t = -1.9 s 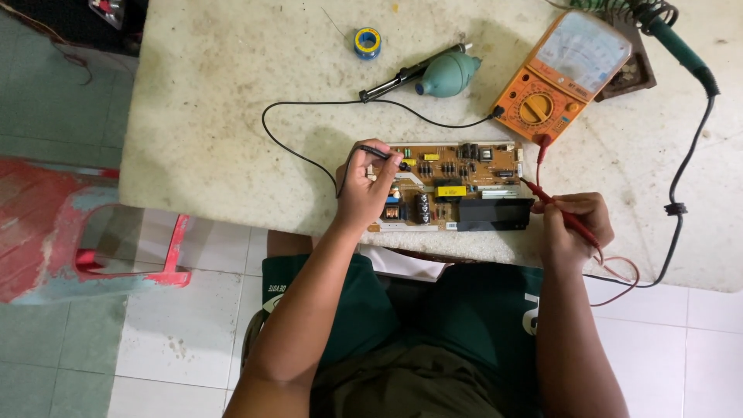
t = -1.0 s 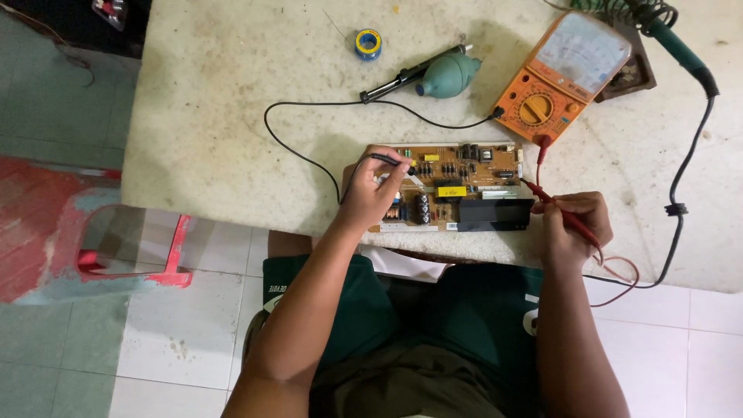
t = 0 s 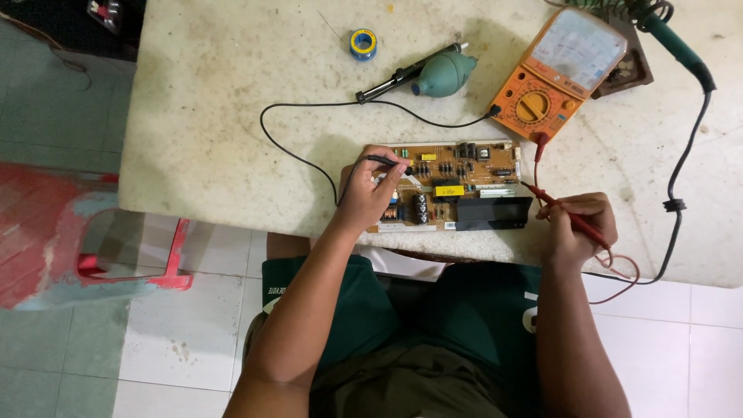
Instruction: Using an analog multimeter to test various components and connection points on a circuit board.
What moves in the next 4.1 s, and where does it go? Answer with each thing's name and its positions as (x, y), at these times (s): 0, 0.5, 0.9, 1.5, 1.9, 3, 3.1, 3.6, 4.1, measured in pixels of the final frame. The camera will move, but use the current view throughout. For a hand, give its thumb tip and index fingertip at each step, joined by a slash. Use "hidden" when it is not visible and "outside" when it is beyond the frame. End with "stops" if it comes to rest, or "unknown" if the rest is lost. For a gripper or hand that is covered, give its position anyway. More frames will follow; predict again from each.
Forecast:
left hand: (402, 166)/(399, 162) (402, 165)/(400, 162) (401, 166)/(399, 162) (401, 165)/(398, 161) (400, 165)/(398, 162) (390, 155)/(392, 150) stops

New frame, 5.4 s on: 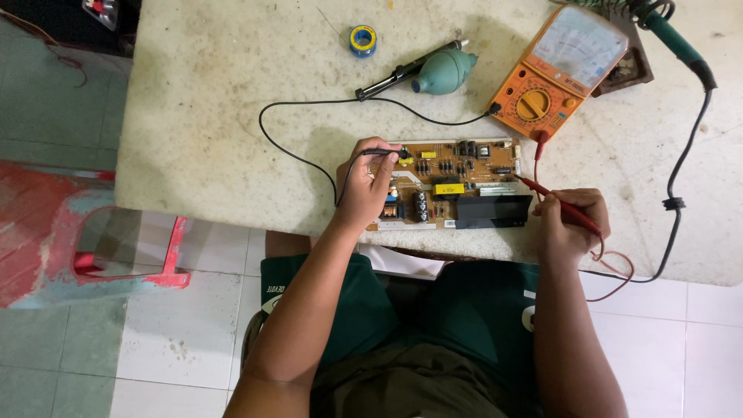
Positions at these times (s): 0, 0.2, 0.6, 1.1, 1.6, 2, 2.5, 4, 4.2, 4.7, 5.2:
black multimeter probe: (383, 151) (383, 151) (382, 151) (340, 149) (346, 152) (348, 151) (349, 151) (350, 151) (350, 151) (350, 152) (364, 158)
left hand: (392, 154)/(394, 150) (393, 154)/(392, 149) (394, 154)/(393, 147) (354, 151)/(349, 146) (358, 154)/(356, 152) (360, 153)/(359, 150) (359, 153)/(358, 150) (363, 152)/(359, 150) (363, 153)/(359, 150) (363, 153)/(360, 151) (374, 158)/(375, 147)

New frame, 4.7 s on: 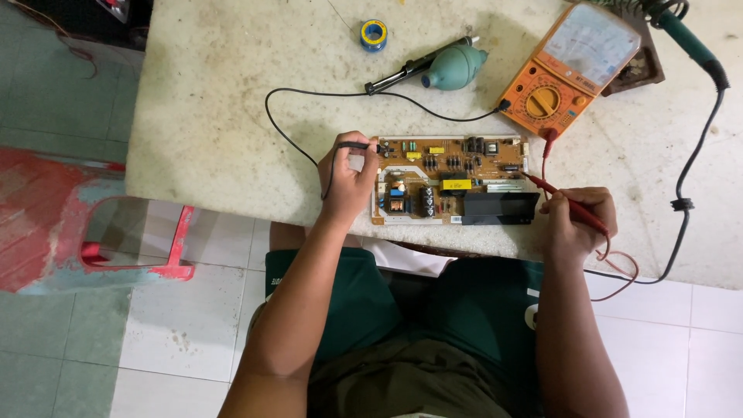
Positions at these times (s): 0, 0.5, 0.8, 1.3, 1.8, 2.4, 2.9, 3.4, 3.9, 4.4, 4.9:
black multimeter probe: (360, 145) (373, 151) (374, 151) (374, 150) (374, 149) (375, 149) (376, 151) stops
left hand: (372, 146)/(369, 144) (383, 151)/(385, 140) (385, 151)/(387, 140) (385, 151)/(385, 140) (385, 151)/(385, 140) (385, 151)/(387, 140) (387, 153)/(387, 141) (388, 154)/(393, 140) stops

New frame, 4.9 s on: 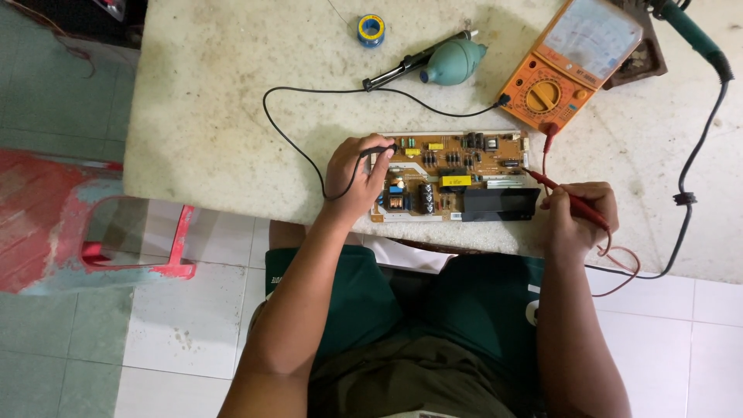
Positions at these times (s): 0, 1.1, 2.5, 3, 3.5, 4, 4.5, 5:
red multimeter probe: (569, 199) (568, 199) (569, 199) (568, 199) (570, 200) (568, 199) (569, 199) (556, 184)
right hand: (560, 193)/(569, 199) (561, 192)/(565, 197) (562, 191)/(565, 196) (561, 191)/(566, 197) (561, 192)/(566, 198) (561, 190)/(566, 197) (561, 191)/(565, 196) (545, 179)/(559, 182)

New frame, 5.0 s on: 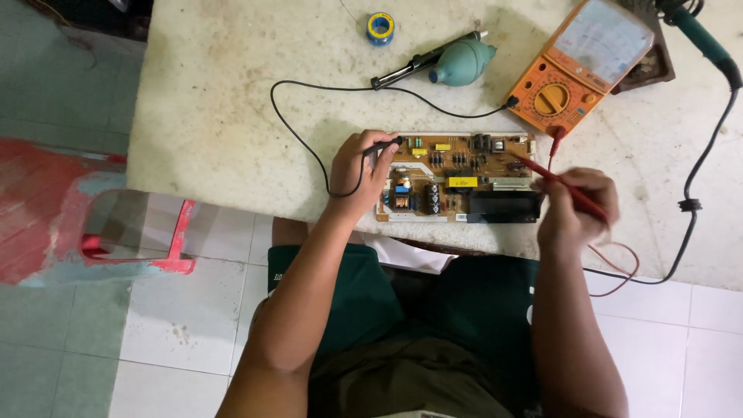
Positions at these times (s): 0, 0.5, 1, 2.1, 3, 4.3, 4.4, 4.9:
red multimeter probe: (564, 187) (481, 146) (479, 147) (477, 145) (476, 146) (478, 163) stops
right hand: (553, 182)/(567, 185) (468, 142)/(481, 135) (472, 142)/(481, 138) (467, 141)/(480, 136) (467, 143)/(481, 139) (468, 157)/(478, 161) stops

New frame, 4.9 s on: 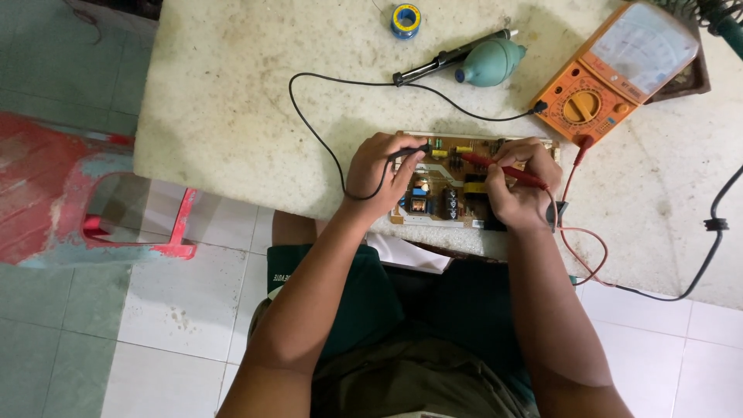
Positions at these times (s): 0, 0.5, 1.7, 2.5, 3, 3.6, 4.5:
black multimeter probe: (410, 151) (402, 158) (401, 151) (400, 151) (400, 151) (401, 151) (426, 163)
red multimeter probe: (503, 170) (504, 170) (505, 170) (507, 172) (516, 179) stops
left hand: (422, 151)/(422, 148) (418, 159)/(416, 157) (413, 150)/(412, 149) (413, 151)/(412, 149) (415, 151)/(411, 148) (414, 150)/(412, 149) (439, 161)/(441, 156)

